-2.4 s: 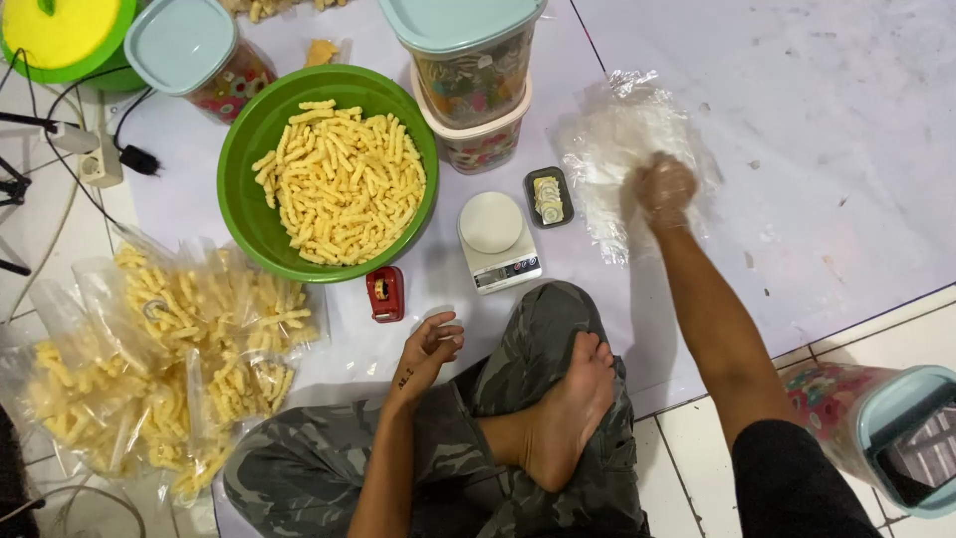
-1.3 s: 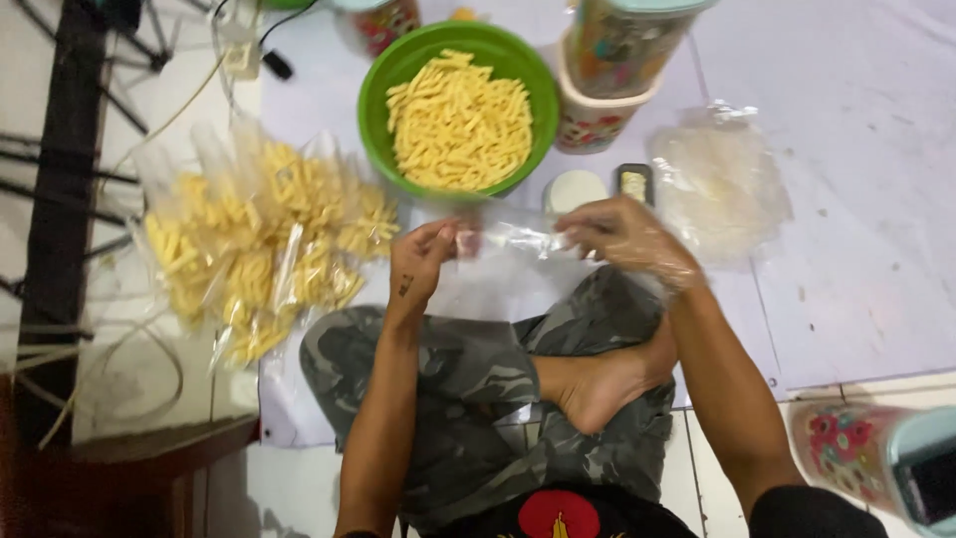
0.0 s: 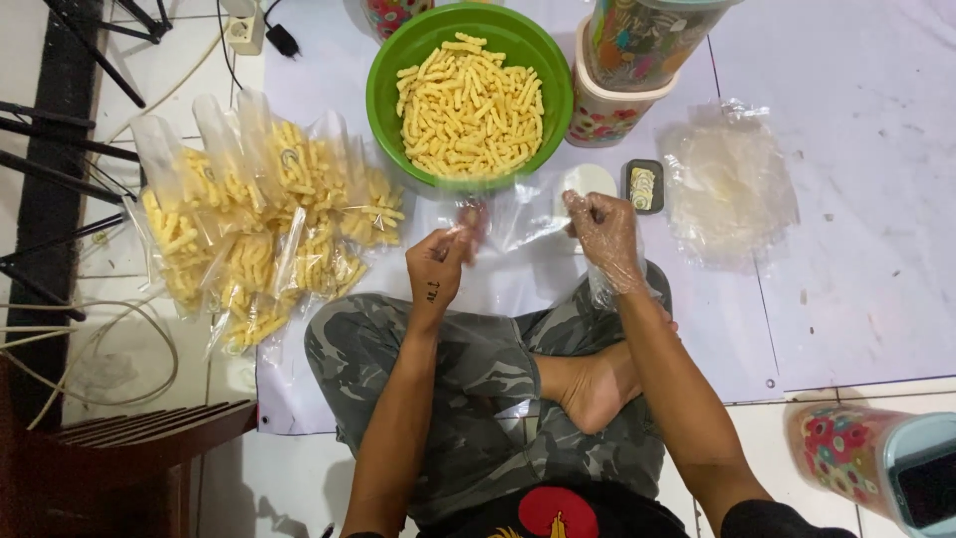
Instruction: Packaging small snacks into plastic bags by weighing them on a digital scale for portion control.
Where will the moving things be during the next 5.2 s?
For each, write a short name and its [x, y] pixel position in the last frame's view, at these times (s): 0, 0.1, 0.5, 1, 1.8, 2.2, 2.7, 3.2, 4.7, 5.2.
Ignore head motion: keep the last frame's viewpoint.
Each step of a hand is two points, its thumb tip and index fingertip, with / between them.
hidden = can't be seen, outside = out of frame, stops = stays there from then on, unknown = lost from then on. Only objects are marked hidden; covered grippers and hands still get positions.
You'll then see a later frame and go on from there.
clear plastic bag: [515, 217] [515, 218] [500, 237] [492, 224] [484, 236] [488, 243] [496, 211] [429, 101] [434, 95] [444, 108]
handful of yellow snack sticks: hidden hidden hidden hidden hidden hidden hidden hidden [512, 121] [492, 122]
left hand: [467, 230]/[473, 243] [459, 230]/[467, 263] [507, 269]/[494, 268] [474, 248]/[475, 275] [510, 262]/[495, 272] [509, 269]/[499, 254] [487, 231]/[499, 195] [405, 140]/[428, 111] [450, 123]/[455, 92] [455, 129]/[449, 97]
right hand: [567, 197]/[576, 229] [563, 209]/[568, 210] [502, 251]/[506, 195] [473, 253]/[493, 233] [518, 234]/[507, 227] [516, 256]/[511, 246] [526, 224]/[515, 194] [449, 169]/[459, 127] [496, 121]/[514, 108] [479, 123]/[490, 114]

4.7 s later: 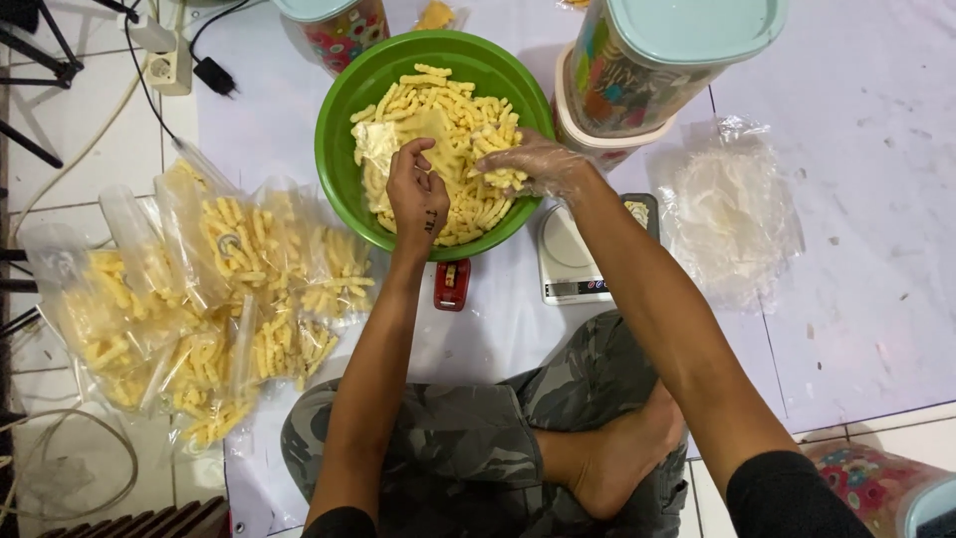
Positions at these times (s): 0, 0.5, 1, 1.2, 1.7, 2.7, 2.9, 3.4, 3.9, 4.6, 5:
clear plastic bag: [406, 146] [420, 158] [427, 160] [430, 160] [441, 157] [480, 208] [518, 258] [602, 301] [612, 218] [574, 224] [574, 224]
handful of yellow snack sticks: [500, 161] [478, 167] [453, 164] [444, 162] [440, 160] [477, 224] [515, 274] [594, 310] [611, 219] [574, 222] [574, 222]
left hand: [429, 176]/[432, 142] [435, 180]/[426, 146] [435, 181]/[428, 147] [437, 181]/[438, 148] [430, 186]/[429, 149] [440, 248]/[423, 219] [496, 276]/[507, 241] [551, 298]/[587, 265] [581, 223]/[589, 210] [572, 280]/[555, 278] [559, 271]/[556, 280]
right hand: [483, 168]/[500, 141] [463, 174]/[473, 153] [457, 166]/[470, 150] [460, 177]/[461, 159] [470, 180]/[464, 169] [520, 178]/[517, 181] [570, 248]/[590, 259] [680, 327]/[662, 310] [666, 211]/[655, 202] [626, 272]/[621, 244] [614, 282]/[632, 237]

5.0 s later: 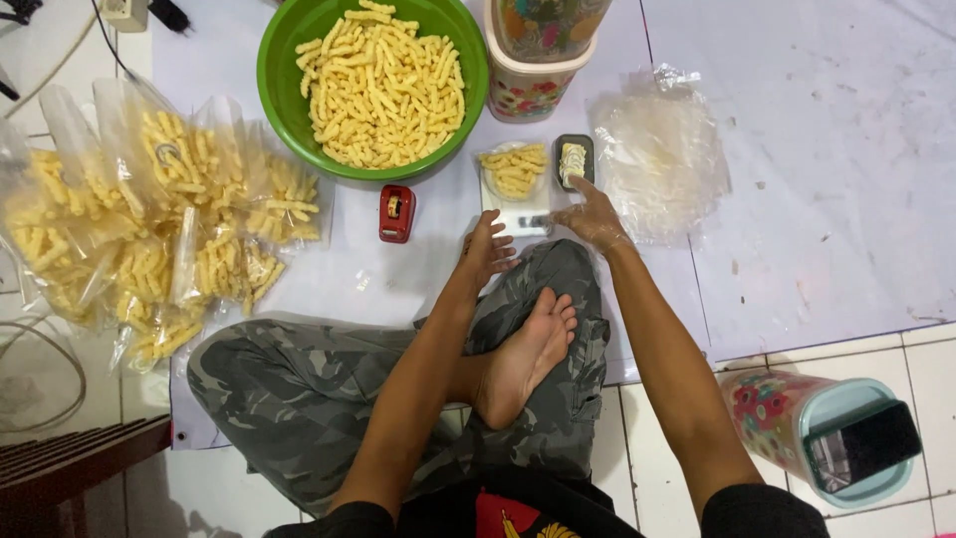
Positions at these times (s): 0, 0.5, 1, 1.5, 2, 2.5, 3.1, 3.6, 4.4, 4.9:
clear plastic bag: [515, 169] [515, 169] [530, 179] [485, 206] [366, 118] [343, 95] [330, 99] [360, 85] [569, 156] [532, 163]
handful of yellow snack sticks: [515, 167] [515, 167] [524, 180] [477, 225] [342, 128] [310, 103] [299, 101] [344, 138] [568, 168] [518, 167]
left hand: [498, 210]/[501, 226] [462, 219]/[469, 232] [455, 222]/[452, 231] [472, 226]/[477, 185] [370, 121]/[334, 125] [356, 95]/[314, 108] [337, 102]/[304, 103] [292, 120]/[332, 98] [392, 235]/[417, 232] [411, 231]/[430, 232]
right hand: [549, 218]/[569, 179] [551, 195]/[575, 183] [554, 175]/[558, 181] [520, 148]/[513, 142] [505, 149]/[505, 136] [493, 167]/[491, 154] [484, 174]/[483, 161] [458, 160]/[470, 116] [589, 126]/[577, 132] [570, 163]/[575, 167]

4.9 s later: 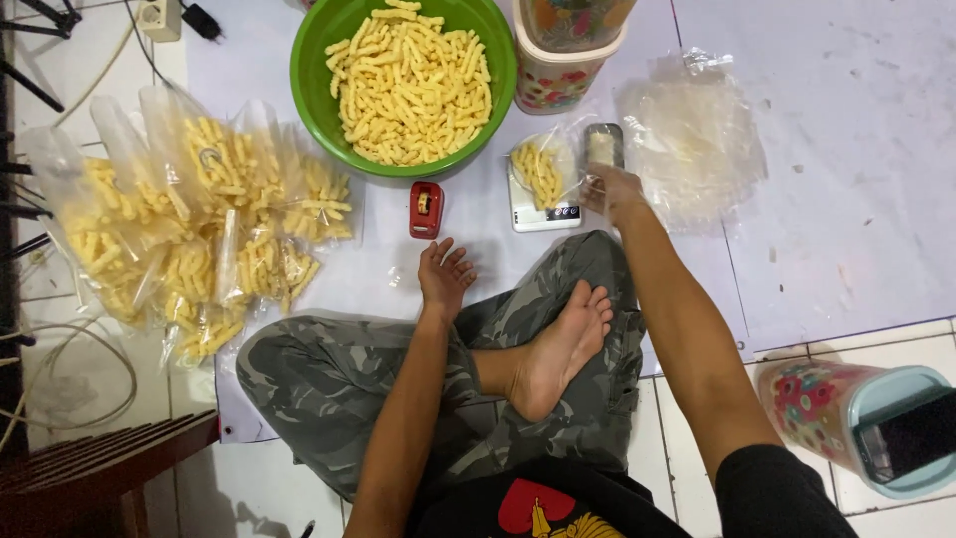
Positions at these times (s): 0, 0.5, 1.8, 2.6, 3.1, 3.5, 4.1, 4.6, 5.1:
clear plastic bag: [550, 167] [546, 162] [559, 165] [475, 168] [461, 171] [459, 170] [452, 168] [427, 135] [388, 117]
handful of yellow snack sticks: [536, 172] [532, 163] [559, 175] [460, 206] [443, 210] [439, 207] [443, 205] [402, 165] [365, 157]
left hand: [432, 241]/[450, 241] [437, 243]/[450, 241] [482, 238]/[492, 232] [465, 198]/[449, 181] [450, 194]/[432, 176] [449, 200]/[430, 181] [462, 191]/[436, 178] [417, 160]/[400, 163] [376, 134]/[355, 151]
right hand: [588, 167]/[594, 170] [585, 175]/[587, 184] [594, 155]/[583, 161] [498, 226]/[500, 211] [481, 212]/[481, 194] [477, 214]/[486, 180] [462, 184]/[472, 196] [476, 189]/[483, 182] [486, 202]/[488, 192]

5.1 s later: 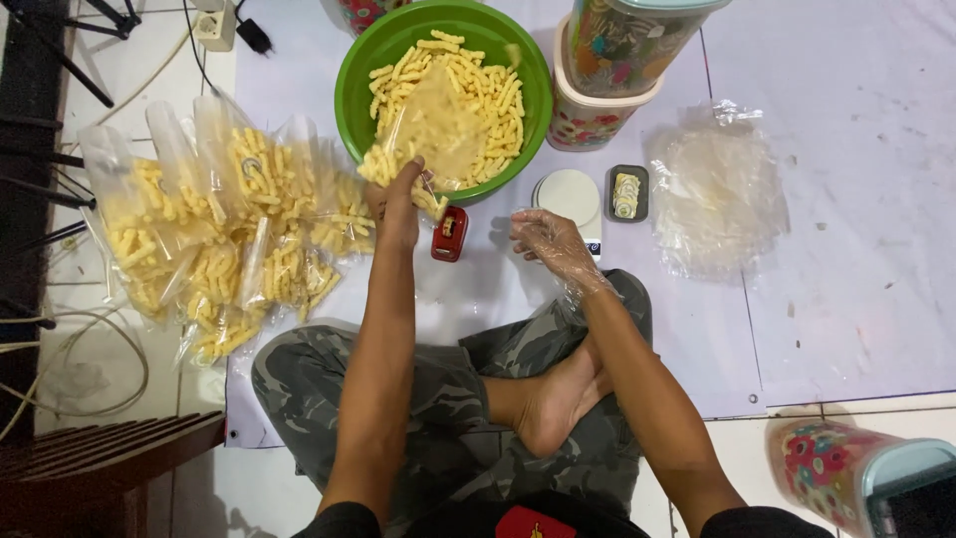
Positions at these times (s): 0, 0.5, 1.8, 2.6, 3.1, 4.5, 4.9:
clear plastic bag: [426, 142] [462, 153] [578, 190] [571, 193] [571, 193] [564, 317] [564, 323]
handful of yellow snack sticks: [400, 178] [463, 205] [562, 190] [558, 192] [558, 192] [554, 336] [551, 346]
left hand: [415, 157]/[392, 171] [433, 189]/[451, 171] [460, 270]/[467, 266] [454, 271]/[461, 268] [456, 271]/[463, 268] [572, 325]/[571, 320] [568, 329]/[568, 332]
right hand: [514, 229]/[516, 220] [496, 199]/[511, 143] [621, 206]/[622, 207] [627, 211]/[639, 237] [625, 213]/[637, 235] [591, 300]/[585, 267] [573, 315]/[568, 266]

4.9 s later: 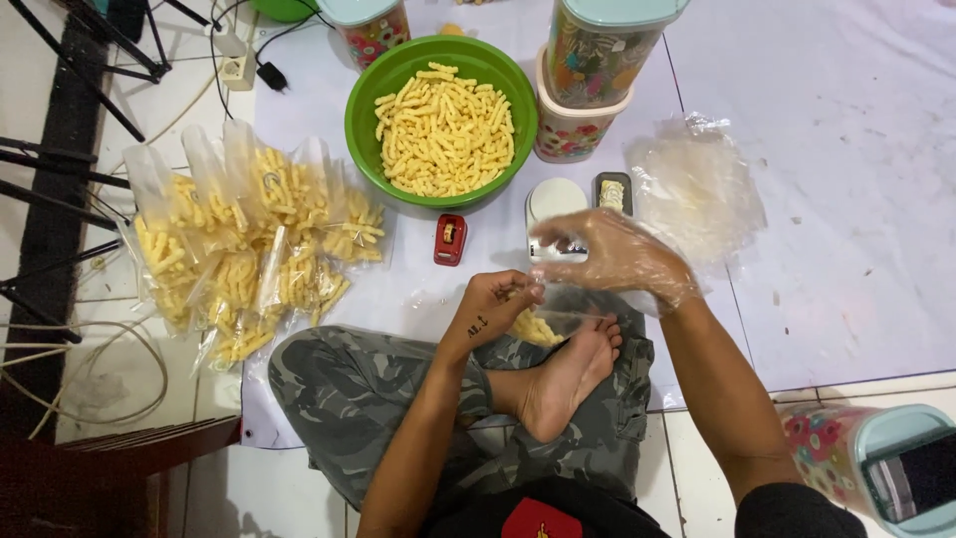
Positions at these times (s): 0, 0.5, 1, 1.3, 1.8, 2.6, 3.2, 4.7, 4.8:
clear plastic bag: [547, 306] [552, 309] [517, 241] [528, 244] [560, 284] [520, 296] [478, 312] [519, 295] [519, 291]
handful of yellow snack sticks: [535, 327] [545, 332] [520, 278] [538, 284] [558, 325] [514, 320] [462, 325] [505, 304] [504, 299]
left hand: [541, 293]/[541, 298] [523, 297]/[548, 298] [472, 281]/[512, 262] [490, 302]/[530, 272] [508, 331]/[529, 318] [470, 330]/[487, 331] [444, 308]/[442, 315] [516, 269]/[517, 235] [515, 270]/[517, 235]
right hand: [538, 270]/[536, 234] [554, 264]/[544, 262] [631, 303]/[619, 188] [631, 243]/[605, 236] [660, 305]/[643, 315] [583, 302]/[568, 298] [497, 328]/[485, 305] [544, 290]/[531, 279] [543, 286]/[534, 280]

